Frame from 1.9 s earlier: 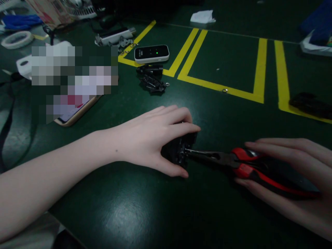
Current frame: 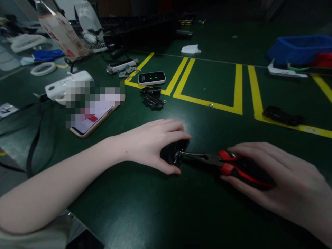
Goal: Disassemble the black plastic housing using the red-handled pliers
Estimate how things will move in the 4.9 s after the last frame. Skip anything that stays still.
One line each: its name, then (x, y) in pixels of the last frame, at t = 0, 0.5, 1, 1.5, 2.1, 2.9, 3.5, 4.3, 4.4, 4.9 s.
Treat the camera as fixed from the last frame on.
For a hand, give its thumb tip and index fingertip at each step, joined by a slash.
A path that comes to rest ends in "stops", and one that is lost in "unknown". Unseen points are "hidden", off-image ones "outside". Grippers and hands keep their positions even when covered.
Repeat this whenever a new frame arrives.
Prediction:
red-handled pliers: (225, 163) (227, 163) (227, 161) (228, 158) (227, 157) (227, 155) (243, 142) (251, 168) (242, 164) (234, 161)
black plastic housing: (176, 154) (177, 153) (178, 151) (180, 144) (180, 144) (181, 143) (188, 146) (194, 156) (195, 158) (195, 164)
left hand: (180, 174)/(191, 138) (181, 172)/(192, 139) (182, 173)/(195, 137) (178, 163)/(189, 128) (180, 158)/(191, 127) (181, 156)/(191, 126) (177, 146)/(188, 130) (183, 146)/(200, 138) (185, 148)/(201, 139) (186, 152)/(204, 144)
right hand: (227, 174)/(229, 155) (229, 171)/(230, 152) (231, 171)/(230, 151) (230, 171)/(230, 149) (231, 167)/(230, 147) (228, 166)/(232, 146) (235, 156)/(243, 129) (235, 163)/(234, 150) (228, 165)/(233, 152) (221, 172)/(231, 152)

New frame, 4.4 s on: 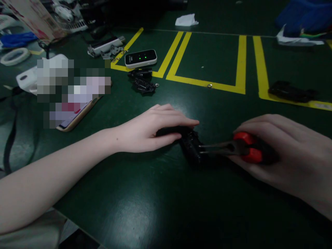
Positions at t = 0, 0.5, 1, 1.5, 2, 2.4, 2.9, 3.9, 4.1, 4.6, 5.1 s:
red-handled pliers: (245, 147) (236, 146) (235, 149) (234, 154) (239, 152) (235, 153) (238, 155) (236, 153) (237, 153) (236, 151) (236, 150)
black plastic housing: (192, 145) (192, 151) (194, 155) (192, 158) (193, 156) (191, 158) (192, 159) (193, 157) (193, 156) stops
left hand: (180, 134)/(199, 123) (181, 139)/(202, 129) (181, 142)/(200, 135) (191, 166)/(199, 140) (191, 167)/(196, 141) (189, 166)/(201, 143) (192, 169)/(199, 147) (192, 168)/(198, 147) (190, 168)/(199, 147) (189, 164)/(202, 133) (186, 157)/(200, 134)
right hand: (229, 150)/(235, 135) (221, 158)/(232, 135) (225, 152)/(228, 137) (226, 154)/(230, 143) (228, 153)/(230, 138) (229, 153)/(231, 140) (232, 153)/(232, 142) (232, 152)/(230, 144) (233, 150)/(232, 143) (229, 152)/(230, 141) (229, 152)/(230, 138)

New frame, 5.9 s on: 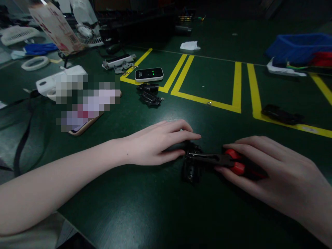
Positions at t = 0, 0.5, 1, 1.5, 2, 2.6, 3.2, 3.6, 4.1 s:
red-handled pliers: (233, 161) (235, 160) (234, 161) (238, 161) (237, 164) (237, 166) (239, 168) (243, 168) (241, 167)
black plastic housing: (192, 163) (197, 165) (195, 166) (194, 167) (191, 168) (191, 169) (196, 173) (197, 173) (194, 167)
left hand: (183, 151)/(201, 139) (205, 204)/(206, 133) (185, 167)/(203, 130) (184, 173)/(203, 134) (198, 192)/(199, 147) (199, 193)/(199, 150) (204, 204)/(199, 153) (205, 205)/(204, 152) (199, 192)/(208, 147)
right hand: (227, 165)/(227, 152) (228, 162)/(228, 150) (229, 163)/(229, 150) (230, 164)/(231, 151) (229, 166)/(230, 153) (229, 167)/(232, 160) (231, 169)/(236, 161) (233, 168)/(241, 159) (231, 168)/(237, 159)

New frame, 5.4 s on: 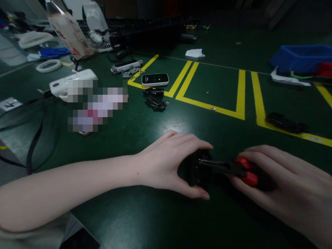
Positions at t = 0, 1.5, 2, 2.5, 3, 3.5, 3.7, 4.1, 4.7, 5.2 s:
red-handled pliers: (244, 170) (237, 168) (237, 168) (236, 167) (239, 168) (238, 167) (239, 169) (239, 170) (240, 167) (247, 167)
black plastic housing: (200, 170) (200, 171) (200, 169) (201, 171) (201, 168) (202, 167) (201, 169) (202, 174) (201, 168) (213, 164)
left hand: (205, 196)/(213, 151) (212, 206)/(211, 158) (206, 199)/(215, 151) (203, 198)/(215, 155) (209, 202)/(216, 148) (213, 201)/(213, 148) (211, 202)/(213, 151) (203, 202)/(216, 158) (210, 205)/(217, 150) (207, 194)/(231, 142)
right hand: (232, 171)/(240, 162) (229, 168)/(234, 168) (232, 168)/(234, 167) (230, 167)/(231, 165) (233, 167)/(236, 167) (233, 168)/(234, 166) (233, 167)/(235, 166) (233, 169)/(235, 168) (234, 167)/(235, 165) (238, 165)/(243, 164)

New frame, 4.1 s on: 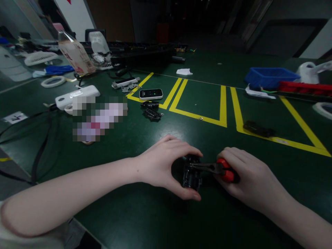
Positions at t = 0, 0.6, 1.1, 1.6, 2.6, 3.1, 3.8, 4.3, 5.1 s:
red-handled pliers: (223, 169) (224, 167) (228, 166) (227, 168) (224, 168) (225, 168) (228, 169) (221, 166) (218, 162)
black plastic housing: (192, 174) (191, 168) (198, 163) (197, 162) (192, 170) (191, 170) (180, 160) stops
left hand: (193, 197)/(203, 160) (199, 199)/(203, 153) (195, 188)/(210, 145) (194, 172)/(203, 143) (188, 205)/(205, 144) (191, 194)/(200, 152) (189, 180)/(180, 146) (189, 181)/(179, 147) (190, 175)/(186, 142)
right hand: (219, 169)/(220, 168) (219, 168)/(220, 165) (222, 166)/(225, 164) (221, 168)/(224, 166) (219, 168)/(222, 166) (220, 168)/(223, 166) (218, 172)/(225, 172) (211, 171)/(221, 170) (211, 167)/(213, 150)

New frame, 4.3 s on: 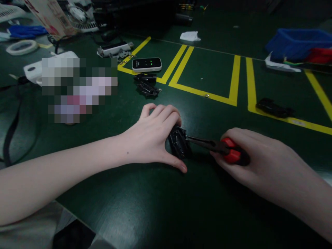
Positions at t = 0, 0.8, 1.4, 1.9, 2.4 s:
red-handled pliers: (228, 149) (225, 145) (219, 140) (224, 132) (263, 149)
left hand: (189, 166)/(179, 128) (191, 160)/(188, 121) (190, 131)/(182, 121) (186, 123)/(185, 121) (178, 161)/(194, 115)
right hand: (214, 154)/(226, 154) (215, 150)/(220, 132) (215, 151)/(220, 127) (223, 157)/(230, 122) (259, 169)/(279, 131)

